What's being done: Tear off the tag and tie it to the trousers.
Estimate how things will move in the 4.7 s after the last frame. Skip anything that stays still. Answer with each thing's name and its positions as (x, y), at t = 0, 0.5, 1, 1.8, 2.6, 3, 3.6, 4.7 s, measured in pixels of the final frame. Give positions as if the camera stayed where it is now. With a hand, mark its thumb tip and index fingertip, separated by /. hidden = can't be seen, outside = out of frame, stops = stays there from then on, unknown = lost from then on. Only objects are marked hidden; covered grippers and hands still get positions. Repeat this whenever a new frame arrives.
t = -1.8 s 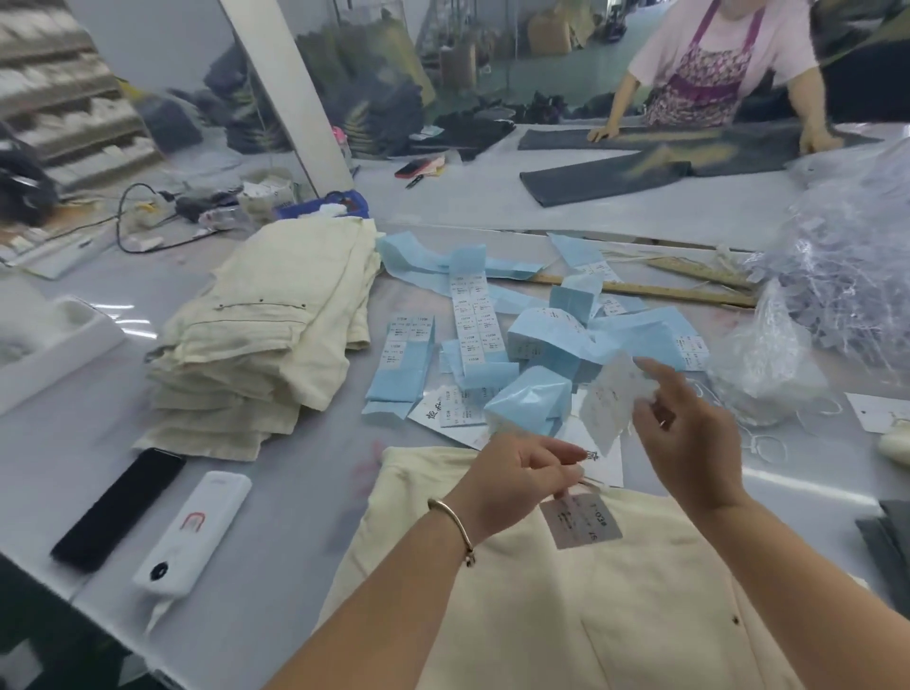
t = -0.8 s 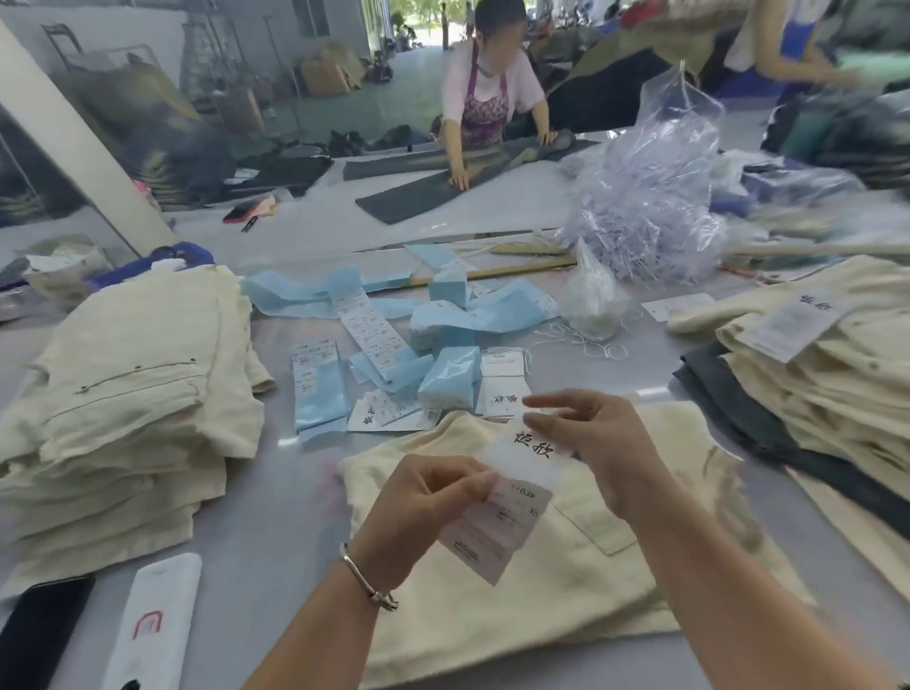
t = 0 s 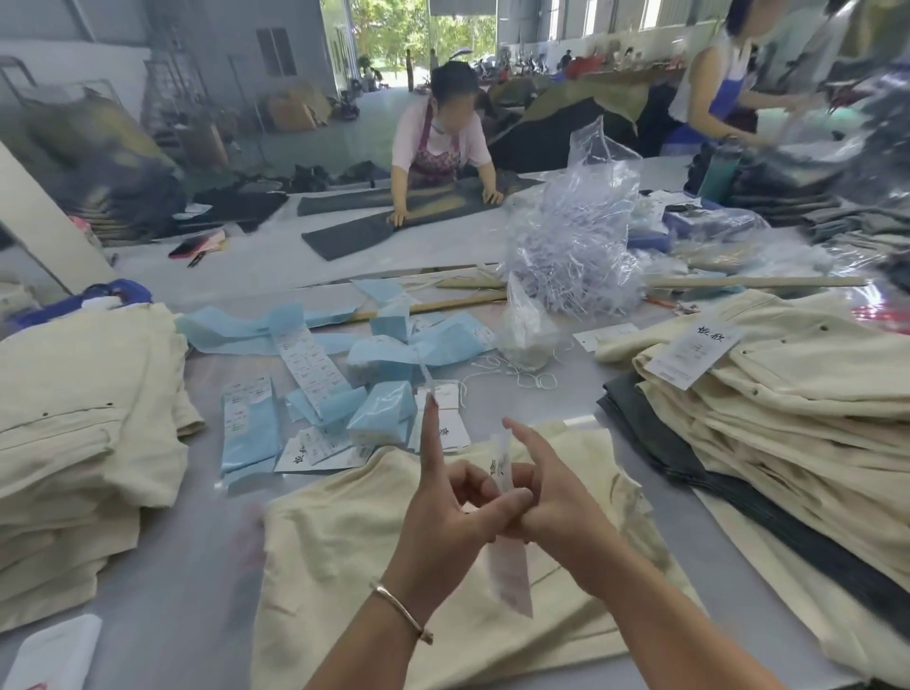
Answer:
white paper hang tag: (506, 526) (526, 502) (507, 497) (542, 465) (539, 428) (531, 417) (544, 461) (481, 452)
small white size sticker: (427, 377) (432, 378) (438, 374) (517, 422) (537, 434) (527, 428) (540, 460) (480, 456)
left hand: (525, 499)/(432, 389) (524, 457)/(447, 385) (520, 448)/(451, 383) (509, 436)/(510, 436) (550, 457)/(531, 454) (551, 453)/(506, 409) (564, 482)/(557, 471) (480, 424)/(475, 449)
right hand: (489, 522)/(497, 420) (508, 490)/(498, 414) (512, 487)/(515, 400) (532, 495)/(535, 412) (537, 473)/(559, 397) (536, 465)/(563, 390) (542, 461)/(533, 412) (530, 381)/(525, 375)

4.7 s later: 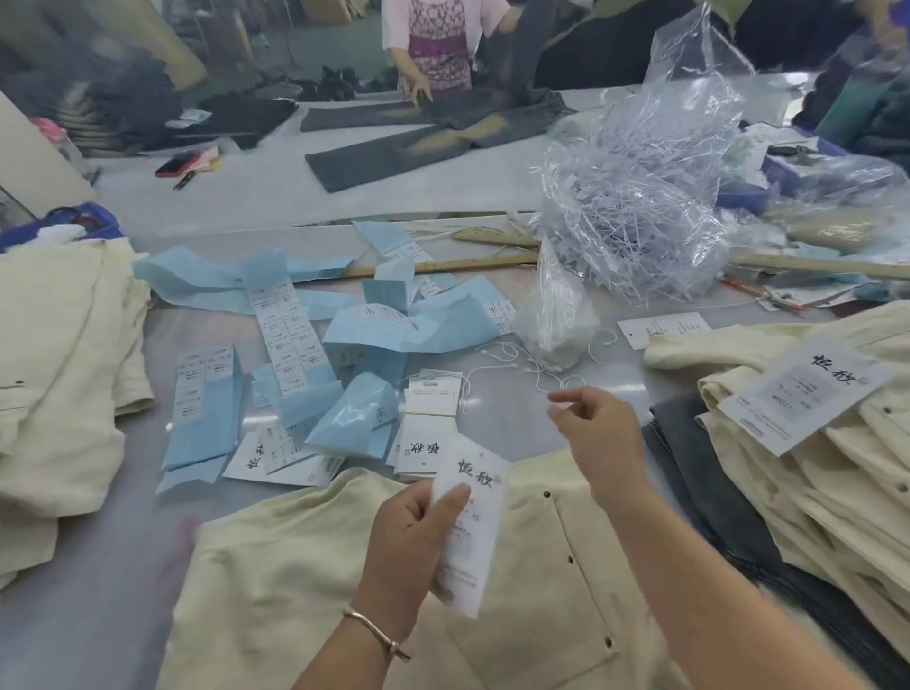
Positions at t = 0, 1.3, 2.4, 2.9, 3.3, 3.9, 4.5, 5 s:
white paper hang tag: (466, 524) (466, 496) (443, 656) outside outside outside outside outside
small white size sticker: (464, 531) (469, 514) (434, 674) outside outside outside outside hidden
white tag string: (555, 384) (499, 488) outside (527, 634) (521, 648) (521, 653) outside outside
left hand: (469, 484)/(459, 514) (485, 484)/(490, 483) (438, 661)/(389, 535) outside/(427, 558) outside/(549, 643) outside/(536, 673) outside (731, 604)/(729, 631)
right hand: (551, 409)/(546, 401) (488, 498)/(493, 502) (511, 618)/(512, 627) (521, 607)/(521, 657) (515, 633)/(508, 687) (514, 644)/outside outside (748, 633)/(739, 627)

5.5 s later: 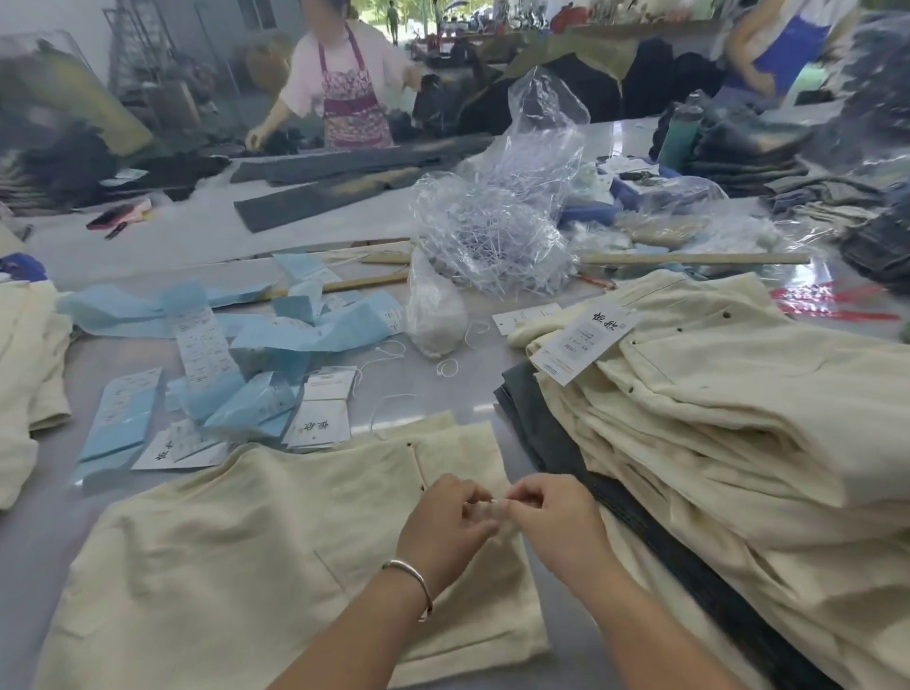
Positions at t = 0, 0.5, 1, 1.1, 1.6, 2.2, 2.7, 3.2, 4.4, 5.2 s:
white paper hang tag: (539, 595) (585, 590) (585, 590) (585, 590) (585, 590) (585, 590) (585, 590) (543, 551) (483, 533) (511, 549)
small white size sticker: hidden hidden hidden hidden hidden (578, 637) (578, 637) (545, 549) (485, 533) (513, 547)
white tag string: (499, 505) (495, 501) (488, 503) (490, 508) (513, 507) (557, 556) (549, 547) (521, 484) (459, 464) (487, 484)
left hand: (496, 515)/(493, 499) (483, 501)/(483, 501) (484, 490)/(490, 489) (485, 491)/(492, 492) (486, 472)/(494, 481) (537, 539)/(552, 541) (536, 539)/(546, 544) (524, 485)/(525, 489) (457, 462)/(449, 472) (483, 486)/(477, 487)
right hand: (498, 500)/(498, 515) (494, 498)/(489, 500) (490, 497)/(482, 499) (494, 503)/(487, 510) (544, 528)/(524, 511) (566, 564)/(571, 563) (556, 540)/(559, 548) (536, 479)/(535, 476) (464, 465)/(458, 458) (488, 491)/(485, 484)

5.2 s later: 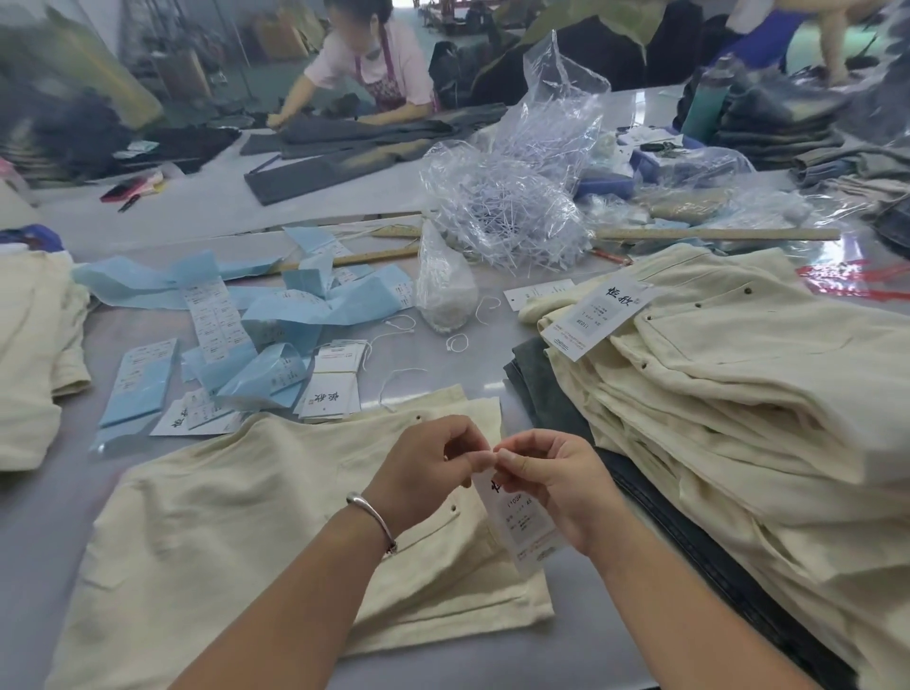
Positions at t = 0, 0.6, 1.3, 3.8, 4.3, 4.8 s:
white paper hang tag: (518, 519) (527, 510) (523, 468) hidden hidden hidden
folded beige trousers: (299, 541) (299, 541) (298, 535) outside (900, 342) (702, 299)
left hand: (490, 457)/(484, 458) (468, 453)/(449, 439) (161, 553)/(95, 529) outside (697, 344)/(704, 344) (339, 404)/(357, 393)
right hand: (495, 461)/(493, 455) (498, 450)/(492, 447) (349, 470)/(369, 401) unknown

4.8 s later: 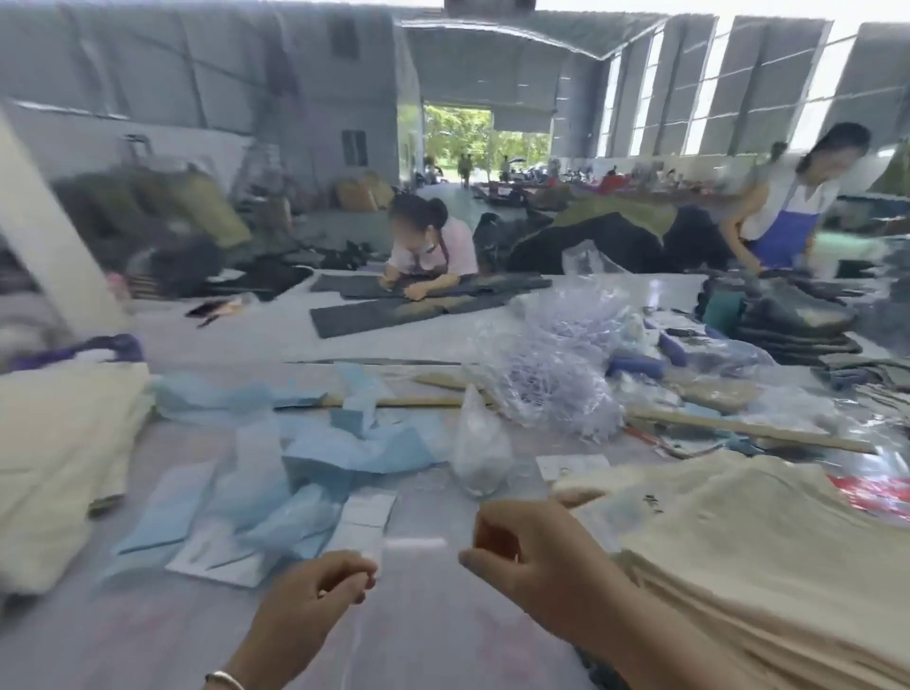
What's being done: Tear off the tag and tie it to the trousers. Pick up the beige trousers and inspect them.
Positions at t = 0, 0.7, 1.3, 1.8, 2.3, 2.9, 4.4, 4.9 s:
folded beige trousers: (57, 434) outside outside outside (84, 569) (403, 622) outside outside
left hand: (358, 590)/(380, 584) outside outside outside outside outside/(181, 683) outside outside
right hand: (459, 548)/(498, 563) outside outside/(26, 484) outside (94, 481)/(51, 457) (494, 510)/(476, 464) outside/(434, 631) outside/(388, 641)

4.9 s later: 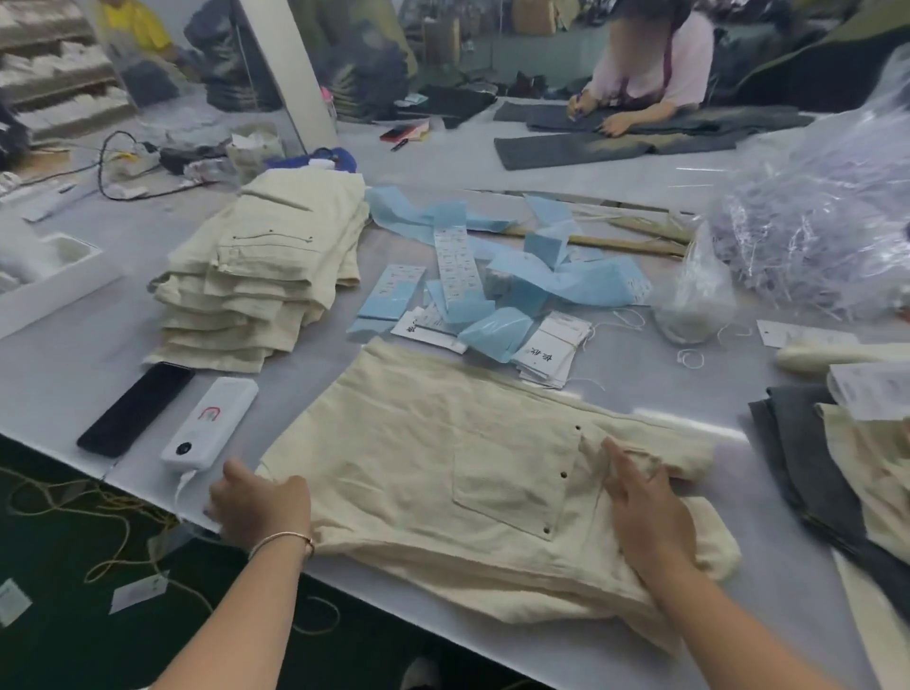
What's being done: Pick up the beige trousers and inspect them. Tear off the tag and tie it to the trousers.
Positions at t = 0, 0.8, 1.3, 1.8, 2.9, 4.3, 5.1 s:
folded beige trousers: (491, 477) (446, 482) (432, 463) (427, 466) (456, 455) stops
left hand: (288, 487)/(249, 464) (534, 455)/(534, 440) (555, 452)/(563, 455) (554, 437)/(564, 448) (527, 429)/(538, 428) (445, 290)/(427, 275) (445, 272)/(445, 260)
right hand: (610, 471)/(607, 433) (593, 465)/(612, 471) (584, 501)/(605, 484) (536, 473)/(557, 436) (557, 378)/(555, 373) (466, 303)/(470, 290) (452, 283)/(451, 259)

